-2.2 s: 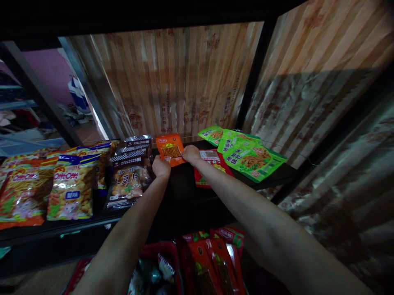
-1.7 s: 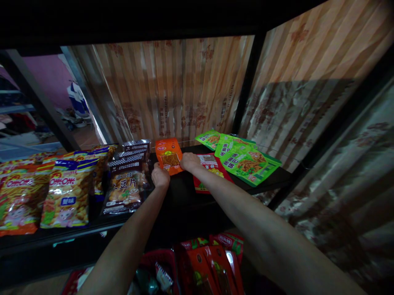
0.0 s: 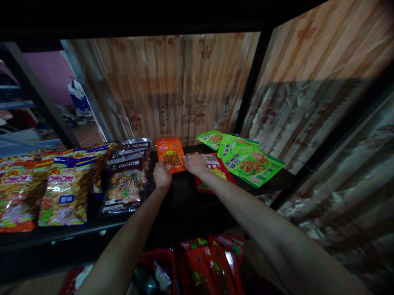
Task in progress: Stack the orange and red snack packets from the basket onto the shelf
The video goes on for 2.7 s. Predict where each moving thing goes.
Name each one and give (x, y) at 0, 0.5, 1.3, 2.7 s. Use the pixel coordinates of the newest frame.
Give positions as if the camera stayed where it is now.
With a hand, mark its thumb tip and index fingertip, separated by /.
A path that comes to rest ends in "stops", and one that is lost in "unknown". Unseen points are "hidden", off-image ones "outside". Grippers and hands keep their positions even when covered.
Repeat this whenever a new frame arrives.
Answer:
left hand: (165, 168)/(165, 161) (165, 166)/(164, 160) (167, 167)/(170, 161) (207, 196)/(211, 191)
right hand: (184, 157)/(187, 160) (180, 153)/(181, 155) (186, 155)/(182, 152) (232, 173)/(224, 168)

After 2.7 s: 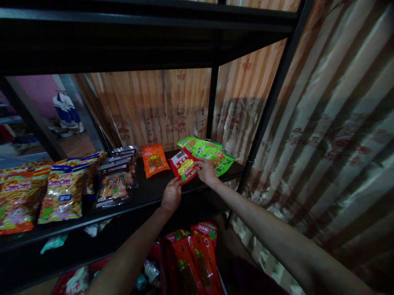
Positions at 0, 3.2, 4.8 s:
orange spicy-strip snack packet: hidden (173, 259) (164, 258)
left hand: (179, 187)/(183, 183) (158, 267)/(162, 264) (153, 257)/(155, 255)
right hand: (198, 168)/(193, 165) (183, 254)/(186, 252) (175, 240)/(174, 243)

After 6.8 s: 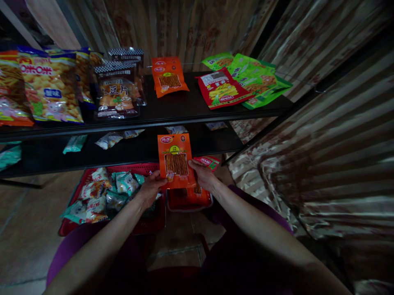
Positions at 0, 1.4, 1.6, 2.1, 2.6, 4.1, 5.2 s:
orange spicy-strip snack packet: (175, 161) (172, 159) (173, 162) (166, 163) (164, 175) (175, 172) (171, 172)
left hand: (170, 180)/(168, 172) (166, 178)/(165, 169) (167, 178)/(164, 170) (174, 176)/(169, 164) (160, 174)/(164, 172) (164, 170)/(167, 168) (161, 172)/(168, 166)
right hand: (187, 161)/(186, 161) (184, 175)/(181, 163) (184, 173)/(180, 167) (178, 186)/(168, 173) (176, 178)/(171, 170) (188, 159)/(188, 157) (184, 174)/(180, 165)

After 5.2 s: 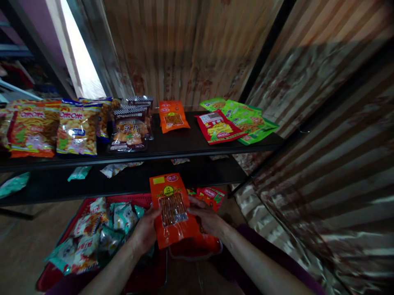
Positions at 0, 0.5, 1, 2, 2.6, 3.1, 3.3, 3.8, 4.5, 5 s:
orange spicy-strip snack packet: (172, 208) (171, 218) (184, 219) (196, 184) (175, 106) (174, 118) (173, 119) stops
left hand: (163, 208)/(169, 201) (165, 218)/(164, 207) unknown
right hand: (186, 211)/(182, 200) (185, 221)/(183, 200) (192, 253)/(184, 222) (214, 192)/(207, 182) (186, 107)/(184, 109) (183, 123)/(183, 124) (183, 124)/(184, 124) (184, 124)/(185, 120) (183, 113)/(182, 112) (183, 115)/(182, 113)

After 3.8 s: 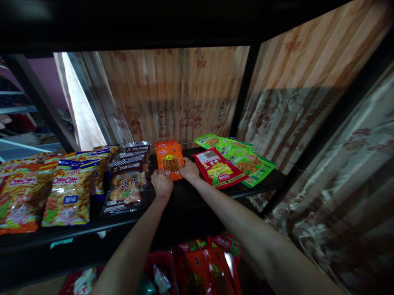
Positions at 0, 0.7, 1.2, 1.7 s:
left hand: (164, 175)/(163, 170) (169, 166)/(163, 162) stops
right hand: (181, 165)/(182, 160) (179, 153)/(178, 152) (179, 156)/(178, 153) (180, 157)/(179, 155)

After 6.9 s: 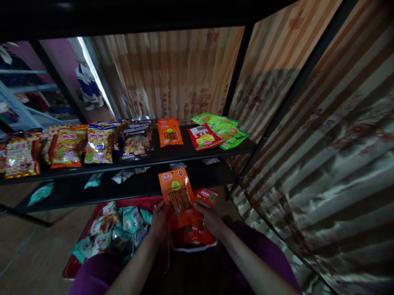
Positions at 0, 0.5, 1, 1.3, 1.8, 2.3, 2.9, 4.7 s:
orange spicy-strip snack packet: (180, 197) (179, 203) (181, 200) (177, 196) (176, 194) (177, 191) (177, 194) (172, 193)

